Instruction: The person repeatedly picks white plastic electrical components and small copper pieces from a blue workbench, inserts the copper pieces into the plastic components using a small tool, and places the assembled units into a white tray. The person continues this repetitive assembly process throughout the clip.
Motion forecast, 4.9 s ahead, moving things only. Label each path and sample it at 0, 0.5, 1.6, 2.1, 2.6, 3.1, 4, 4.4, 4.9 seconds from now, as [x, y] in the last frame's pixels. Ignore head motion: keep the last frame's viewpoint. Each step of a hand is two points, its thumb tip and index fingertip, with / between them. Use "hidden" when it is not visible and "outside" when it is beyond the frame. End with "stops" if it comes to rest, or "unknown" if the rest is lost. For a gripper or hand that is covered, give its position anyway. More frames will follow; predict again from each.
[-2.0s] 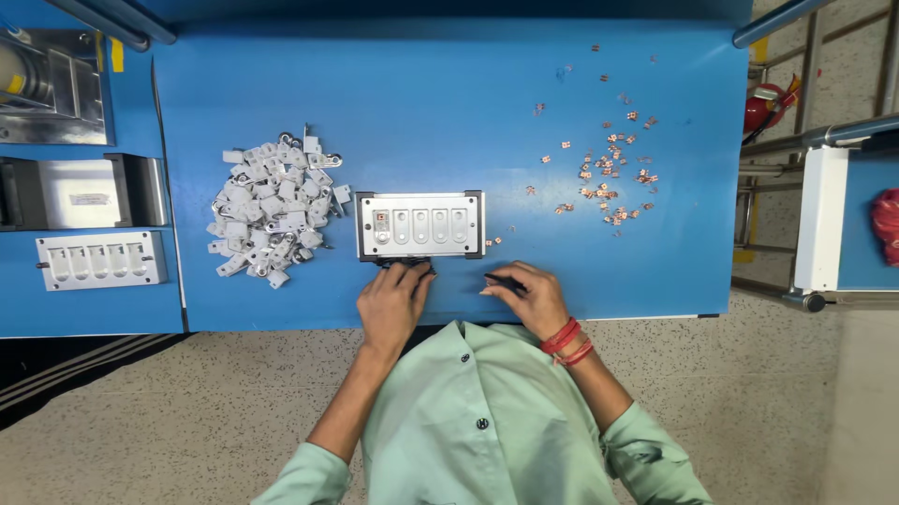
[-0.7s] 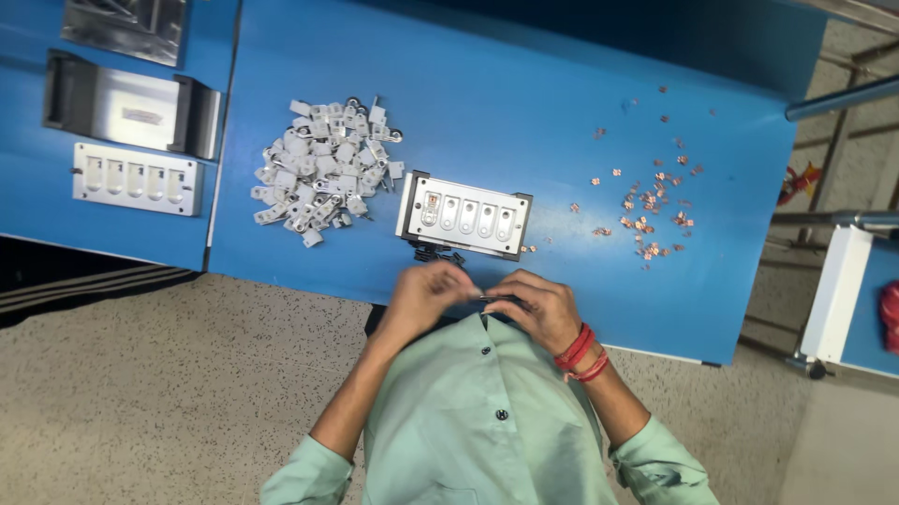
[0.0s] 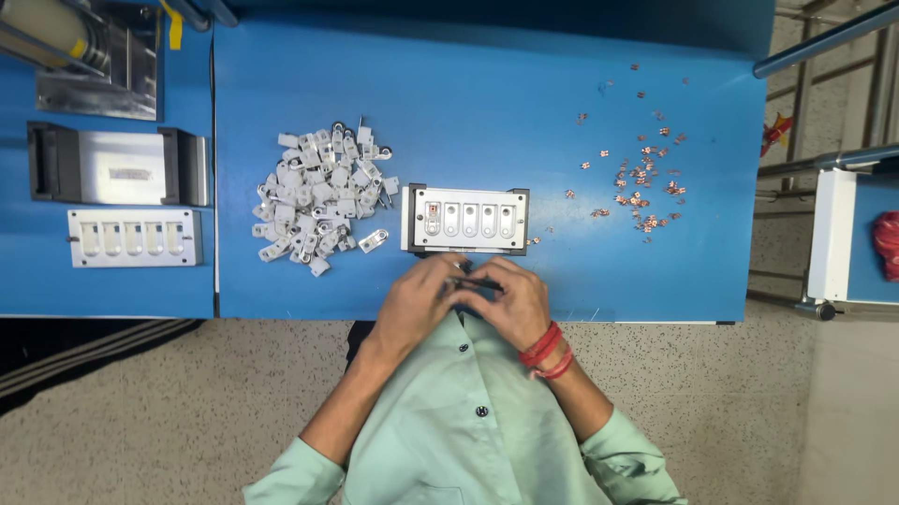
black tweezers: [480, 282] [519, 301] [571, 297] [564, 247] [547, 302] [540, 304] [524, 304] [514, 284] [537, 302]
white plastic electrical component: hidden [478, 288] [460, 224] [467, 225] stops
white plastic electrical component: [372, 241] [372, 241] [372, 241] [372, 241] [372, 241] [372, 241] [417, 299] [442, 290] [475, 279]
left hand: [462, 292]/[457, 265] [489, 294]/[490, 272] [466, 239]/[457, 204] [488, 290]/[487, 279] [504, 298]/[507, 286] [477, 255]/[465, 210] [439, 301]/[411, 290] [492, 316]/[489, 276] [484, 291]/[481, 262]
right hand: [455, 296]/[471, 281] [515, 309]/[513, 295] [560, 296]/[566, 283] [548, 260]/[557, 236] [533, 303]/[532, 294] [518, 305]/[522, 296] [503, 318]/[504, 306] [485, 299]/[496, 291] [504, 310]/[517, 299]

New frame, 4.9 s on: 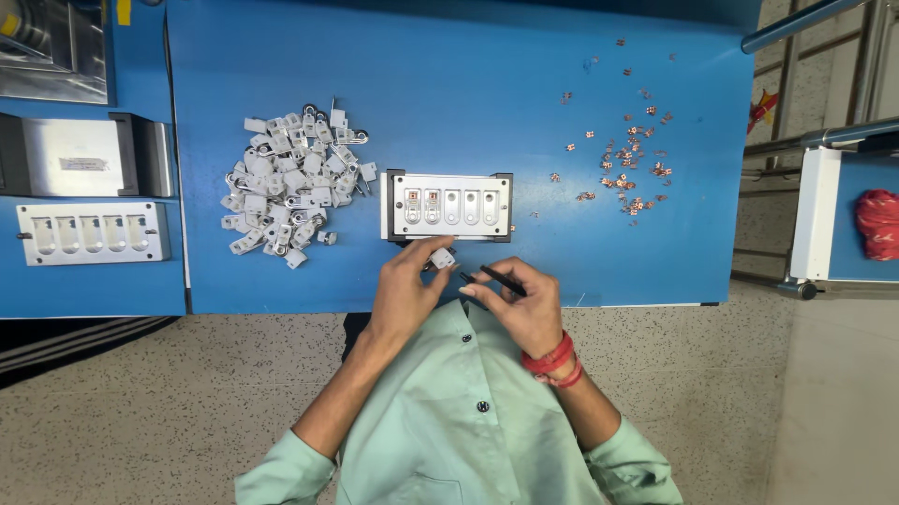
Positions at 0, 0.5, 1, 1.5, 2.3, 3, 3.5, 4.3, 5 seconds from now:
black tweezers: [503, 281] [522, 281] [509, 295] [509, 298] [531, 288] [522, 261] [519, 247] [470, 279] [489, 292]
white plastic electrical component: [441, 260] [459, 268] [455, 271] [450, 269] [448, 214] [451, 205] stops
left hand: [449, 271]/[446, 242] [471, 273]/[474, 251] [458, 281]/[469, 256] [455, 278]/[471, 254] [460, 232]/[449, 204] [446, 266]/[448, 249] [465, 258]/[453, 248] [447, 272]/[447, 254] [379, 265]/[373, 258]
right hand: [470, 289]/[483, 279] [507, 284]/[505, 271] [495, 303]/[496, 290] [489, 301]/[494, 288] [512, 292]/[515, 281] [511, 266]/[517, 251] [505, 259]/[515, 244] [461, 282]/[458, 265] [481, 303]/[478, 283]

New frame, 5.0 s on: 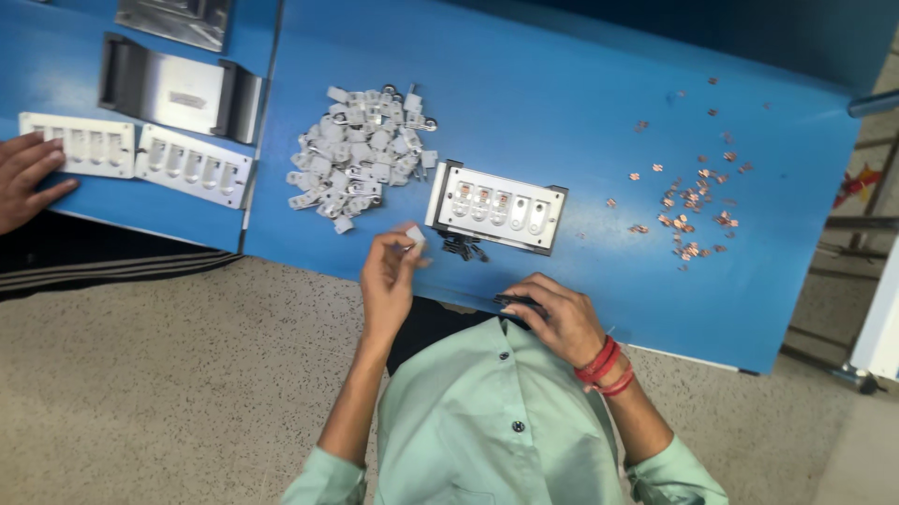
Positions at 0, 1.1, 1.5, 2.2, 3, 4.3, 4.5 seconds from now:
black tweezers: [517, 302] [535, 338] [538, 313] [558, 307] [612, 275] [507, 285] [507, 283]
white plastic electrical component: [413, 238] [485, 283] [498, 276] [522, 220] [521, 212] stops
left hand: [418, 251]/[413, 243] [496, 292]/[506, 272] [501, 290]/[515, 261] [528, 240]/[526, 212] [494, 250]/[499, 234] [485, 277]/[494, 273] [457, 260]/[456, 249]
right hand: [507, 310]/[508, 291] [523, 338]/[527, 328] [528, 320]/[524, 306] [542, 302]/[551, 294] [592, 274]/[591, 261] [501, 280]/[498, 263] [497, 288]/[497, 271]

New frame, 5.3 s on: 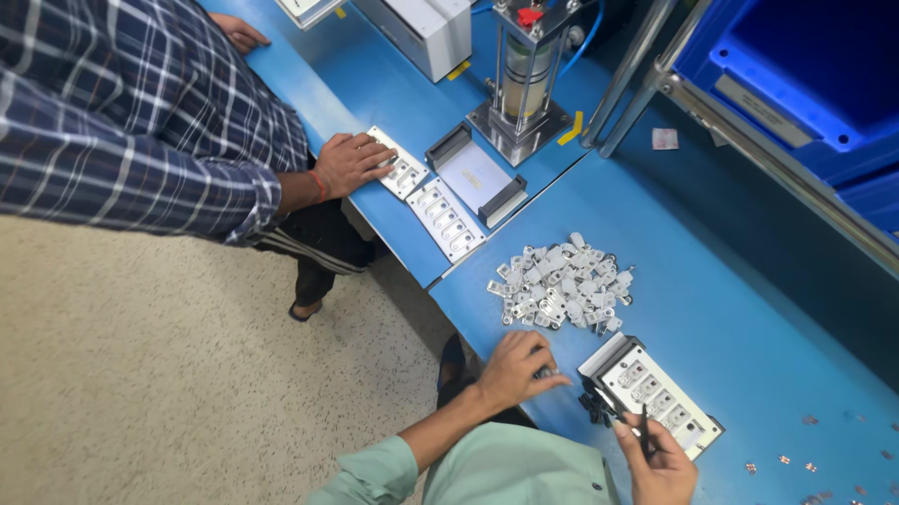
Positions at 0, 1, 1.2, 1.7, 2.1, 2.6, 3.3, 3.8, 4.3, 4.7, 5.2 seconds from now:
black tweezers: [645, 429] [651, 502] outside [634, 490] outside outside [688, 459] [685, 487] [689, 504] [695, 504] [686, 502]
white five-slot tray: [657, 403] [657, 403] [657, 403] [657, 403] [657, 403] [657, 403] [657, 403] [630, 396] [495, 223] [476, 161] [476, 161]
white five-slot tray: [445, 219] [445, 219] [445, 219] [445, 219] [445, 219] [445, 219] [445, 219] [445, 219] [445, 219] [449, 222] [420, 229]
white plastic electrical component: [645, 389] [645, 389] [645, 389] [645, 389] [645, 389] [645, 389] [645, 389] [619, 383] hidden hidden hidden
white plastic electrical component: [660, 403] [660, 403] [660, 403] [660, 403] [660, 403] [660, 403] [660, 403] [634, 398] hidden hidden hidden
white plastic electrical component: [676, 417] [676, 417] [676, 417] [676, 417] [676, 417] [676, 417] [676, 417] [650, 415] hidden hidden hidden
white plastic electrical component: [545, 372] [577, 413] [586, 429] [596, 460] [594, 455] [607, 462] [675, 441] [652, 424] hidden hidden hidden
left hand: [564, 384]/[548, 369] [570, 410]/[582, 395] [587, 415]/[606, 406] [607, 452]/[624, 456] [600, 470]/[621, 460] [610, 495]/[638, 464] [596, 460]/[614, 435] [615, 409]/[614, 397] [490, 196]/[472, 185] [464, 155]/[454, 145] [436, 228]/[373, 206]
right hand: [624, 433]/[633, 417] [623, 496]/[632, 484] [635, 497]/[645, 485] [610, 475]/[620, 470] outside outside [664, 450]/[689, 439] [665, 479]/[686, 467] [678, 485]/[688, 482] [684, 483]/[693, 480] [673, 488]/[678, 485]

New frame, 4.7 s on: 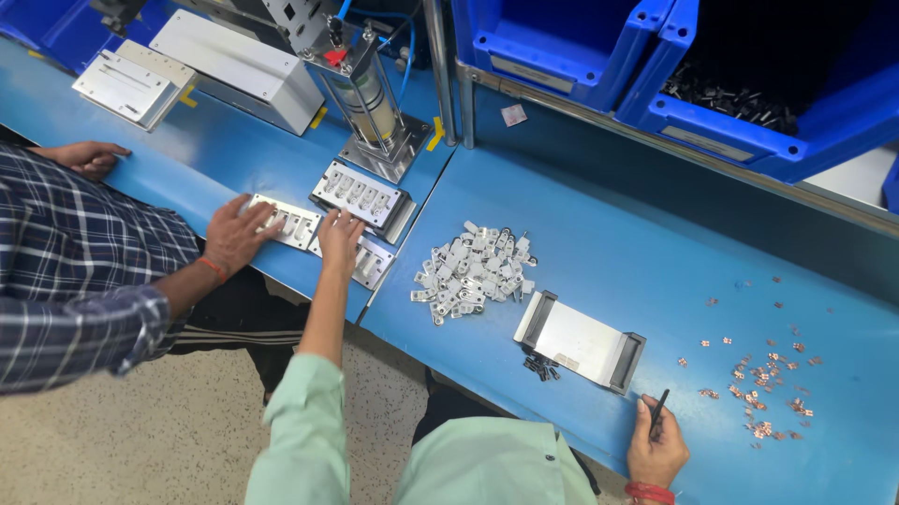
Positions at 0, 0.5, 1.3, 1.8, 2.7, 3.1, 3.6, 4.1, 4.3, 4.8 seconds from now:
black tweezers: [657, 414] [651, 415] hidden hidden hidden [683, 375] [666, 417] [666, 420] [673, 421] [673, 412]
white five-slot tray: [357, 257] [335, 272] [562, 342] [564, 350] [580, 346] stops
left hand: [344, 194]/[334, 188] [348, 267]/[282, 270] [569, 358]/[570, 344] [565, 364]/[576, 357] [526, 391]/[532, 367] [531, 392]/[539, 380] [546, 394]/[550, 381] [562, 413]/[565, 403] [556, 413]/[560, 405] [547, 410]/[550, 406]
right hand: [642, 400]/[649, 394] [637, 408]/[641, 403] outside unknown

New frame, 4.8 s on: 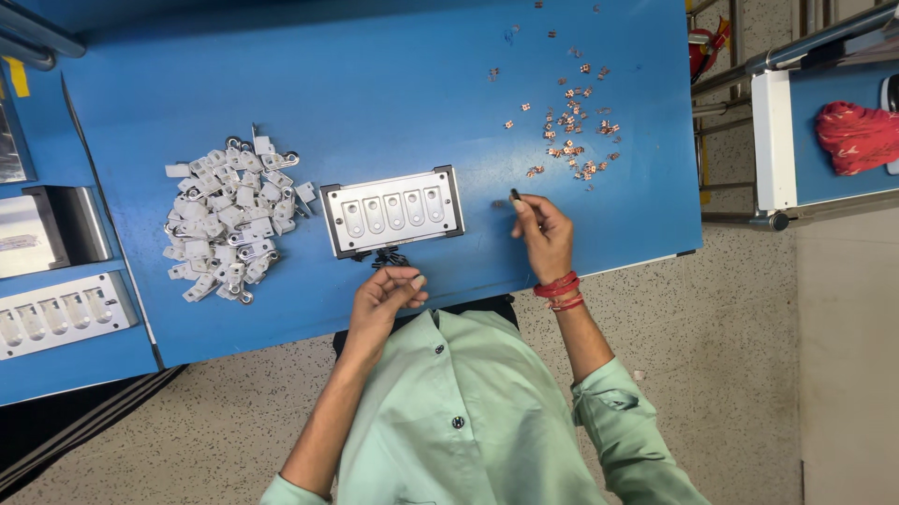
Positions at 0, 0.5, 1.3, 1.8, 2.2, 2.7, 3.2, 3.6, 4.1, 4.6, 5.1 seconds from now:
black tweezers: [518, 201] [522, 193] [484, 260] [480, 265] [484, 264] [473, 277] [489, 281] [521, 219] [538, 197] [529, 224] [470, 284]
small copper contact: hidden [504, 193] [474, 240] [455, 272] [460, 270] [452, 266] [451, 282] hidden hidden hidden hidden
left hand: [415, 283]/[418, 276] [428, 280]/[430, 272] [434, 269]/[448, 268] [451, 259]/[458, 269] [452, 258]/[462, 269] [443, 254]/[458, 270] [442, 265]/[452, 283] [485, 256]/[473, 257] [506, 256]/[498, 226] [421, 301]/[422, 286] [436, 285]/[432, 259]
right hand: [515, 208]/[513, 202] [502, 204]/[511, 183] [464, 267]/[468, 239] [460, 270]/[465, 243] [470, 267]/[469, 239] [464, 273]/[460, 249] [463, 277]/[464, 252] [507, 225]/[518, 208] [514, 203]/[528, 197] [508, 226]/[519, 210] [451, 289]/[448, 276]

